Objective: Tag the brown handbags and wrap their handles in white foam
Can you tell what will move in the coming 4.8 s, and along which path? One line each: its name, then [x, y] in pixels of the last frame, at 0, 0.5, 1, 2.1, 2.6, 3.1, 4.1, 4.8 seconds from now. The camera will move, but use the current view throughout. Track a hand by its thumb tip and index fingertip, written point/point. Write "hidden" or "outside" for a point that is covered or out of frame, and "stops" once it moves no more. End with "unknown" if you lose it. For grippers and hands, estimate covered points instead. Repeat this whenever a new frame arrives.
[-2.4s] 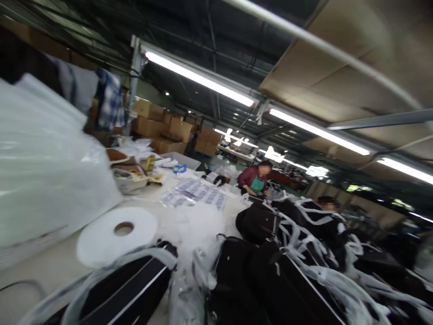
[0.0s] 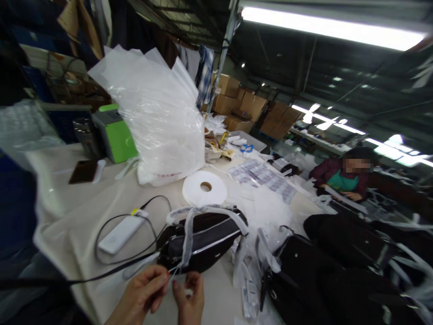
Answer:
white barcode hang tag: hidden hidden hidden [172, 311] [169, 309] [164, 317] [163, 311] [154, 321]

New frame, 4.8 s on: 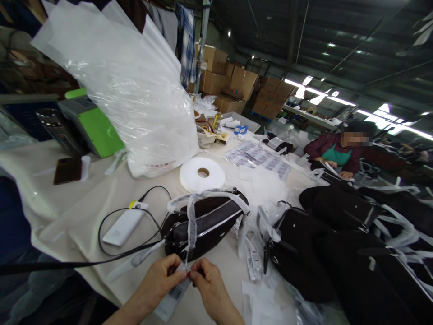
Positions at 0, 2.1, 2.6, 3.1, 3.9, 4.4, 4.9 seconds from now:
right hand: [194, 275]/[193, 277] outside outside unknown

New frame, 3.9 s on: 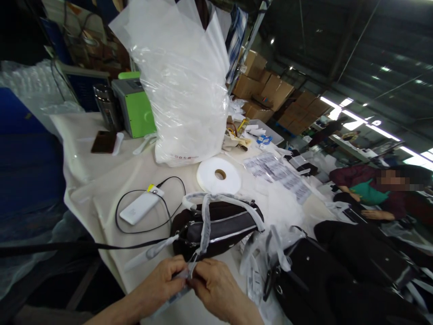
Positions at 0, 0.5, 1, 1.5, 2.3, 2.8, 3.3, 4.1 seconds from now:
white barcode hang tag: [176, 291] [177, 290] [177, 289] [178, 288] [180, 286] [177, 309] [187, 310] [190, 288]
left hand: [185, 280]/[186, 287] [189, 279]/[184, 285] [187, 276]/[181, 285] [189, 279]/[188, 284] [191, 268]/[188, 272] [194, 278]/[191, 283] [184, 280]/[182, 273] [179, 306]/[173, 307]
right hand: [193, 281]/[195, 285] [198, 280]/[197, 285] [209, 283]/[194, 277] [192, 279]/[191, 275] [188, 281]/[189, 274] [192, 285]/[190, 293] [189, 308]/[187, 304] [189, 295]/[190, 293]

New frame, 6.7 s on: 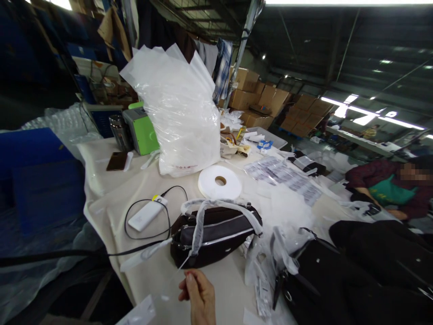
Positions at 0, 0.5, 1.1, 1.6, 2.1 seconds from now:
dark brown handbag with foam-wrapped handles: [215, 235] [215, 235] [207, 249] [202, 255] [205, 246]
right hand: [191, 274]/[181, 279] [269, 235]/[267, 231] [263, 223]/[258, 243] [220, 219]/[222, 207] [250, 183]/[246, 177]

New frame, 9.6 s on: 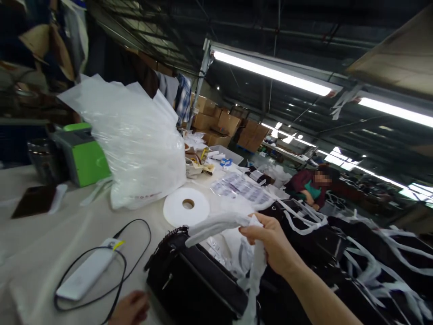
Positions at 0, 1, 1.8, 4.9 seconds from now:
second dark brown handbag with foam-wrapped handles: [198, 287] [216, 280] [204, 281] [208, 271]
left hand: [154, 289]/[147, 300] [180, 223]/[175, 224] outside/[179, 298] outside
right hand: [245, 228]/[249, 230] [250, 239]/[250, 234] [242, 197]/[247, 204] unknown

